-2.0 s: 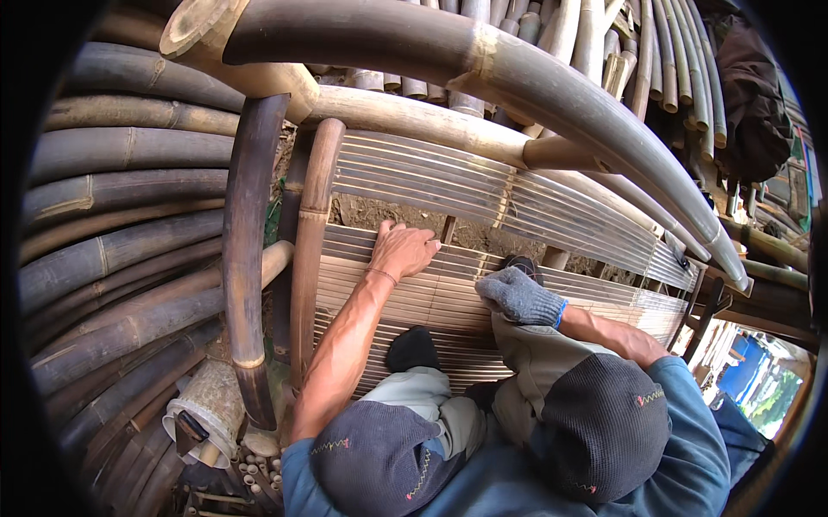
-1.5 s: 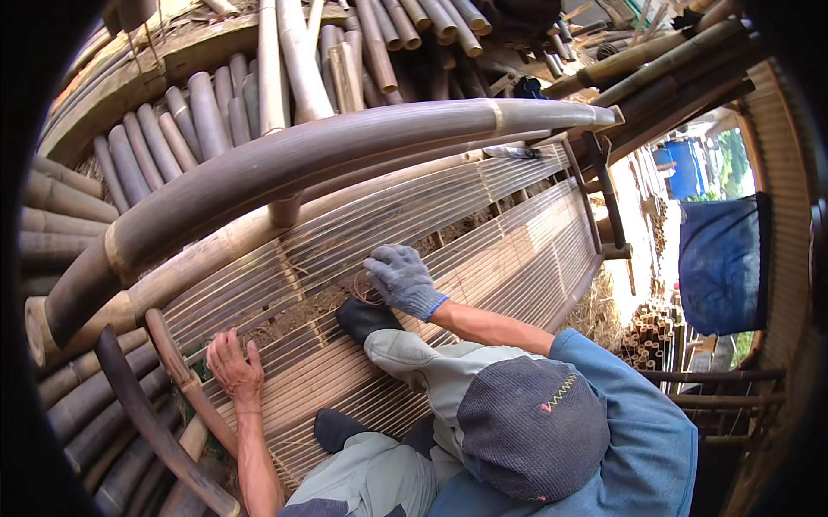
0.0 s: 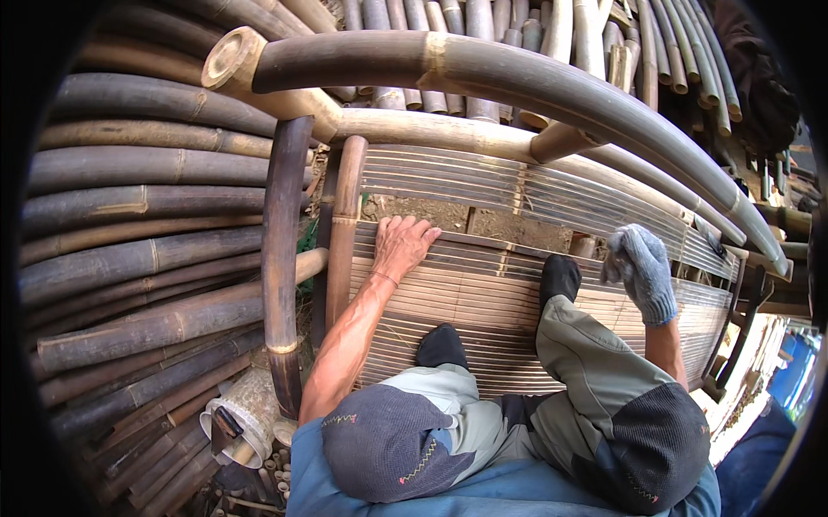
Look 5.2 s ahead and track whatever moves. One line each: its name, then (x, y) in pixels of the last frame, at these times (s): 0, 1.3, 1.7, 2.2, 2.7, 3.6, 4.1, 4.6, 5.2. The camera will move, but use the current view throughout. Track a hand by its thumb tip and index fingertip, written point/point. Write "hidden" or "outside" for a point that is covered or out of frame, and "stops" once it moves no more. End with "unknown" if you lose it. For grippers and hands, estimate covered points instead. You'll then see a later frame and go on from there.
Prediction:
long dark bamboo slat: (589, 262) (622, 265) (622, 265) (622, 265) (622, 265) (622, 265) (622, 265) (622, 265) (627, 269)
thin reddish-brown binding cord: (459, 282) (465, 225) (531, 283) (525, 278) (482, 250) (493, 269) (500, 264) hidden hidden
left hand: (437, 231)/(427, 232) (458, 226)/(452, 226) (462, 227)/(466, 233) (464, 234)/(454, 237) (467, 244)/(460, 241) (468, 239)/(461, 245) (473, 230)/(460, 244) (462, 230)/(439, 234) (610, 266)/(617, 256)
right hand: (630, 231)/(618, 253) (478, 245)/(483, 225) (590, 330)/(587, 333) (697, 419)/(704, 411) (488, 257)/(498, 248) (498, 276)/(513, 283) (515, 272)/(525, 290) (624, 444)/(627, 447) (627, 284)/(632, 281)

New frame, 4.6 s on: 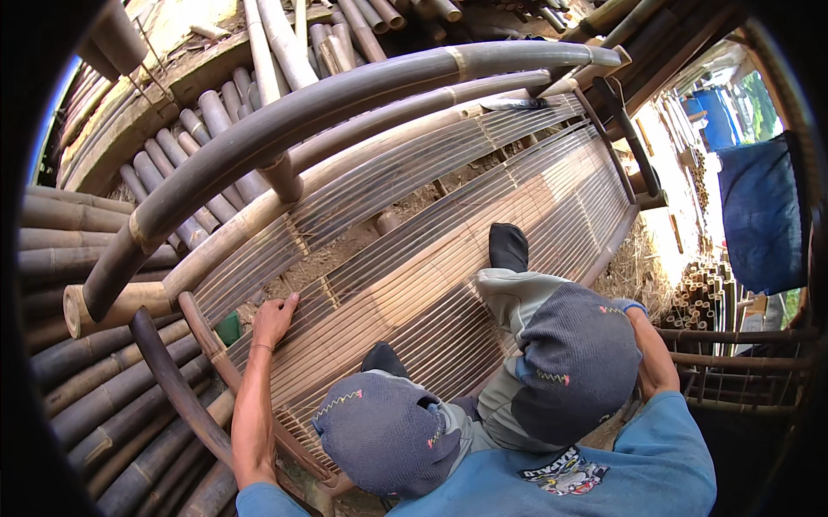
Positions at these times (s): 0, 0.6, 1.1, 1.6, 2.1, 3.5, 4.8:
long dark bamboo slat: (433, 207) (444, 203) (457, 187) (450, 197) stops
thin reddish-brown binding cord: hidden (500, 269) (500, 269) (423, 218) (459, 237) (436, 221) (440, 208)
left hand: (296, 296)/(290, 312) (425, 215)/(427, 202) (415, 209)/(413, 211) (424, 212)/(418, 224) (444, 194)/(444, 206) (432, 219)/(420, 211) (445, 220)/(412, 208)
right hand: (608, 318)/(614, 317) (465, 210)/(468, 204) (538, 139)/(538, 144) (440, 203)/(441, 206) (514, 223)/(509, 234) (459, 205)/(461, 205) (458, 186)/(455, 182)

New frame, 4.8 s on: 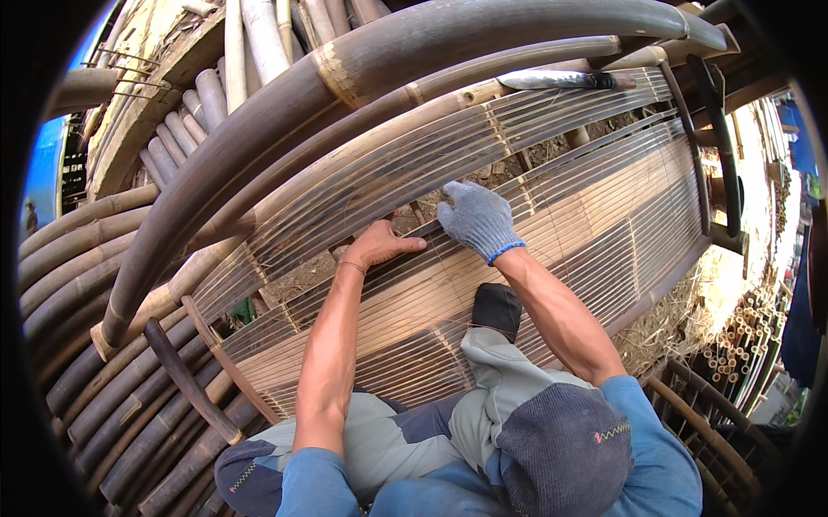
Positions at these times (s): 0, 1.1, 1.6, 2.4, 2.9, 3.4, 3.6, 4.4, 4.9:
thin reddish-brown binding cord: (433, 220) (471, 239) (498, 277) (430, 231) (430, 237) (423, 257) (451, 268) hidden hidden
left hand: (425, 247)/(401, 214) (427, 252)/(414, 240) (424, 219)/(406, 224) (414, 231)/(413, 229) (422, 237)/(417, 252) (424, 240)/(421, 242) (422, 241)/(416, 237) (540, 177)/(537, 174) (556, 204)/(565, 187)
right hand: (449, 204)/(449, 193) (515, 238)/(513, 226) (587, 322)/(592, 333) (435, 244)/(450, 235) (477, 184)/(473, 213) (430, 297)/(420, 284) (479, 289)/(476, 287) (622, 262)/(635, 245) (578, 213)/(576, 212)

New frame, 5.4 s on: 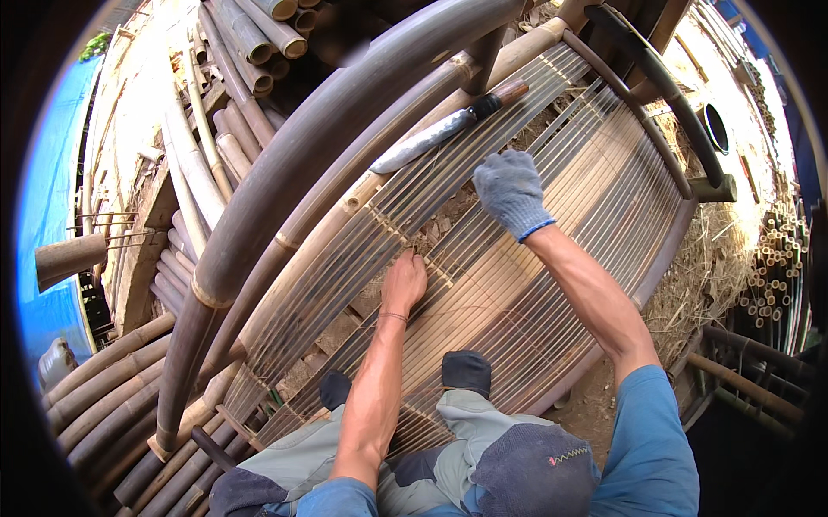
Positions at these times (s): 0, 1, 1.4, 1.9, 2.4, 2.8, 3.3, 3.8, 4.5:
thin reddish-brown binding cord: (459, 291) (432, 266) (481, 296) (515, 321) (456, 272) (434, 249) (437, 277) (493, 298) (483, 292)
left hand: (416, 253)/(416, 258) (430, 273)/(437, 277) (421, 237)/(428, 245) (465, 276)/(431, 254) (464, 280)/(427, 244) (466, 282)/(440, 258) (460, 272)/(438, 256) (450, 287)/(418, 254) (474, 49)/(430, 16)
right hand: (485, 176)/(491, 180) (439, 269)/(436, 256) (588, 308)/(583, 327) (729, 353)/(737, 356) (456, 270)/(472, 257) (464, 182)/(453, 205) (458, 285)/(455, 279) (547, 280)/(541, 279) (665, 253)/(666, 231)

